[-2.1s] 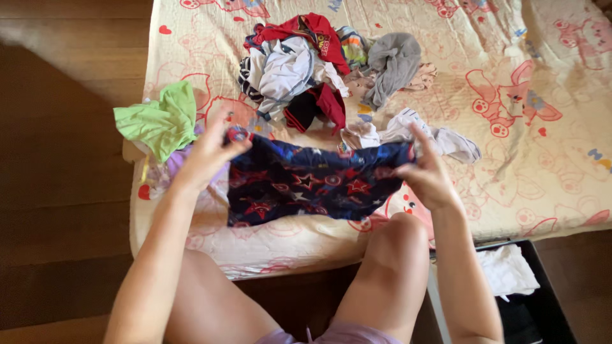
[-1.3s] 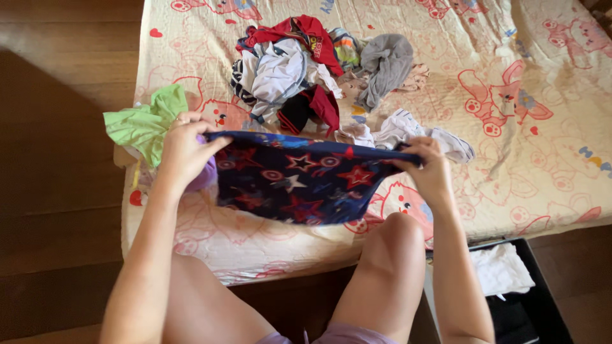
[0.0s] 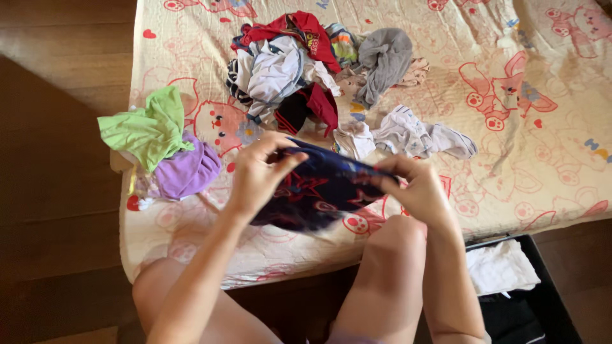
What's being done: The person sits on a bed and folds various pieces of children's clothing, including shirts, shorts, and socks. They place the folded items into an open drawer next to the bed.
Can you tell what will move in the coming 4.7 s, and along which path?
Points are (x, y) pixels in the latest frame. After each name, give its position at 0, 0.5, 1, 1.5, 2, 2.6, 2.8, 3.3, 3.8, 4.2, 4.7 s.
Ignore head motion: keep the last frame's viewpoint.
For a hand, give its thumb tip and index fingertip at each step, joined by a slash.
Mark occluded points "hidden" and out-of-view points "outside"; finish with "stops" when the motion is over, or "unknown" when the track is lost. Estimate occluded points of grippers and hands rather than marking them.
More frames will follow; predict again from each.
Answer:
navy star-print shorts: (320, 188) (327, 138) (305, 220) (305, 193) (324, 204) (518, 315) (470, 285) (467, 288) (464, 275) (461, 264) (461, 264)
white garment with blue print: (402, 137) (402, 137) (402, 137) (402, 137) (402, 137) (402, 137) (402, 137) (402, 137) (402, 137) (422, 44) (486, 96)
left hand: (303, 158)/(294, 148) (288, 153)/(289, 137) (277, 265)/(279, 246) (283, 175)/(262, 164) (312, 194)/(304, 182) (335, 212)/(331, 198) (320, 210)/(316, 194) (303, 200)/(305, 189) (327, 168)/(327, 166) (320, 177)/(319, 174) (311, 180)/(310, 176)
right hand: (375, 180)/(375, 167) (382, 143)/(383, 132) (354, 250)/(355, 245) (332, 163)/(343, 169) (350, 209)/(351, 200) (532, 311)/(554, 325) (489, 301)/(503, 314) (456, 304)/(461, 292) (413, 142)/(417, 137) (429, 118)/(432, 126) (480, 172)/(486, 160)

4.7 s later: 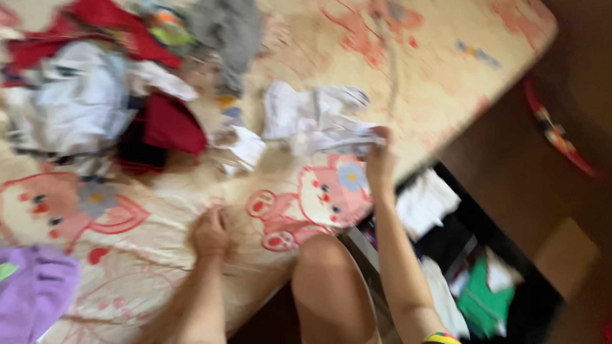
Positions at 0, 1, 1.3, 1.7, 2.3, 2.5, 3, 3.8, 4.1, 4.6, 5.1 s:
white garment with blue print: (337, 137) (447, 290) (438, 291) stops
white shirt with rainbow smiley: (237, 150) (237, 150) (237, 150) (227, 147) (200, 174) (208, 206) (212, 227) (319, 265) (325, 262) (330, 258) (346, 255)
left hand: (222, 213)/(218, 208) (212, 207)/(212, 202) (235, 222)/(222, 214) (233, 222)/(224, 214) (236, 213)/(220, 207) (185, 254)/(195, 215) (217, 247)/(211, 256) (294, 253)/(284, 244) (301, 237)/(282, 238) (286, 242)/(258, 235) (299, 248)/(268, 225)
right hand: (372, 145)/(373, 132) (454, 304)/(449, 294) (421, 250)/(422, 247) (250, 168)/(263, 145) (241, 149)/(245, 139) (254, 162)/(247, 162) (256, 213)/(253, 207) (357, 245)/(357, 239) (351, 244)/(358, 242) (341, 236)/(345, 243) (341, 223)/(340, 232)

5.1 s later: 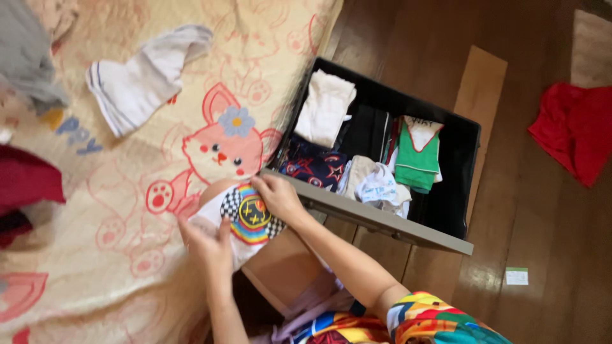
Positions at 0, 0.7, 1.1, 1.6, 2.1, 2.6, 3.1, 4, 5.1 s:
white shirt with rainbow smiley: (239, 218) (293, 177) (312, 167) (318, 182) (325, 182) (331, 182) stops
white garment with thin striped trim: (145, 80) (145, 80) (145, 80) (145, 80) (171, 73) (206, 212) (262, 232) (237, 251) (449, 205)
left hand: (224, 222)/(182, 217) (222, 238)/(208, 221) (201, 255)/(190, 246) (208, 255)/(194, 246) (201, 252)/(204, 244) (198, 225)/(186, 217) (253, 274)/(242, 261) (235, 285)/(240, 267) (185, 289)/(185, 278)
right hand: (253, 178)/(260, 185) (297, 177)/(302, 162) (313, 158)/(324, 143) (301, 169)/(306, 156) (194, 63)/(200, 76) (269, 196)/(265, 201) (327, 192)/(323, 184) (287, 258)/(265, 235) (452, 212)/(472, 202)

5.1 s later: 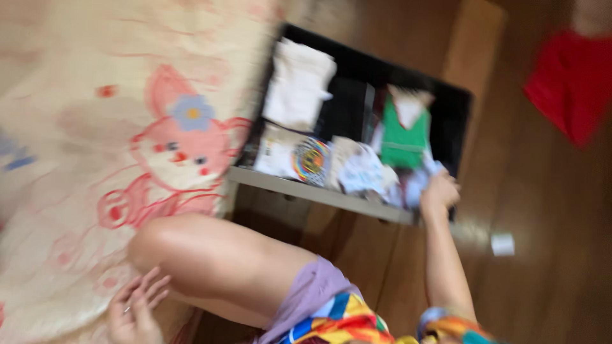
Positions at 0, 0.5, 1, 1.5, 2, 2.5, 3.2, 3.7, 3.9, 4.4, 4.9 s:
white garment with thin striped trim: (421, 183) hidden hidden hidden hidden (413, 205) (413, 205) (413, 205) (413, 205) (413, 205) hidden
maroon garment: outside outside outside outside (108, 294) (209, 244) (230, 254) (326, 161) (309, 167) (288, 165) (299, 171)
left hand: (135, 293)/(136, 281) (114, 303)/(104, 302) (129, 290)/(107, 290) (122, 290)/(103, 290) (110, 287)/(135, 251) (189, 252)/(209, 225) (211, 253)/(198, 235) (190, 252)/(193, 239) (189, 254)/(192, 241) (184, 260)/(188, 247) outside
right hand: (425, 189)/(445, 178) (381, 168)/(386, 159) (34, 260)/outside outside outside (203, 226)/(184, 206) (240, 252)/(238, 218) (332, 153)/(332, 137) (311, 148)/(308, 143) (286, 172)/(283, 154) (282, 172)/(274, 152)

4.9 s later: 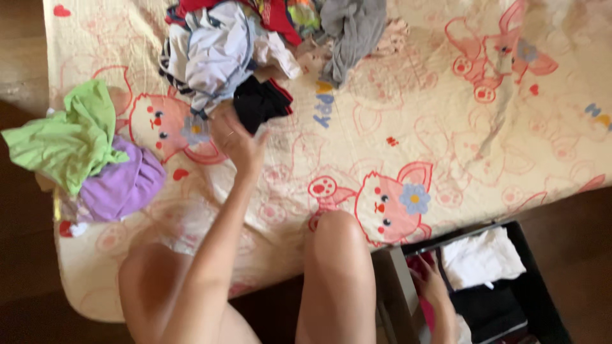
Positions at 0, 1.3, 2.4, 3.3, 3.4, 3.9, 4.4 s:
maroon garment: (423, 282) (439, 278) stops
black polo shirt with red trim: (260, 103) (299, 140) (280, 154) (294, 165) (292, 183) (293, 158) (294, 168)
left hand: (269, 132)/(231, 113) (239, 113)/(233, 114) (195, 110)/(189, 111) (219, 222)/(220, 226) (225, 246)/(224, 249) (239, 137)/(240, 123) (314, 196)/(300, 164)
right hand: (410, 268)/(418, 250) (380, 168)/(369, 162) (353, 147)/(358, 143) (365, 196)/(356, 186) (363, 213)/(356, 206) (357, 137)/(357, 136) (345, 162)/(346, 159)

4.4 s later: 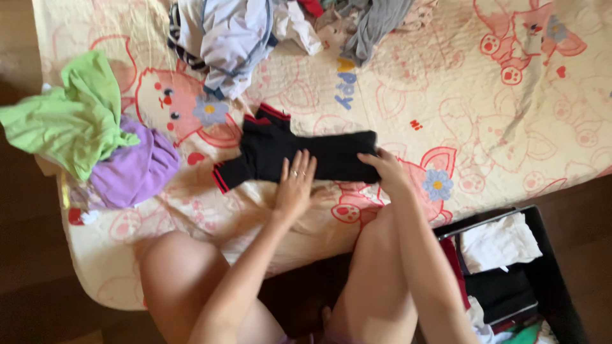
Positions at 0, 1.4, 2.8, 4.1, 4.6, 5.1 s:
black polo shirt with red trim: (301, 156) outside hidden hidden hidden hidden
pale blue romper with teal trim: (229, 40) (229, 40) (229, 40) (278, 198) (293, 220) (309, 56)
left hand: (328, 192)/(313, 157) (285, 217)/(294, 215) (279, 216)/(272, 202) (241, 188)/(226, 185) (247, 153)/(244, 156) outside
right hand: (362, 156)/(361, 151) outside (500, 280)/(511, 276) (334, 212)/(342, 214) (332, 144)/(325, 147) outside

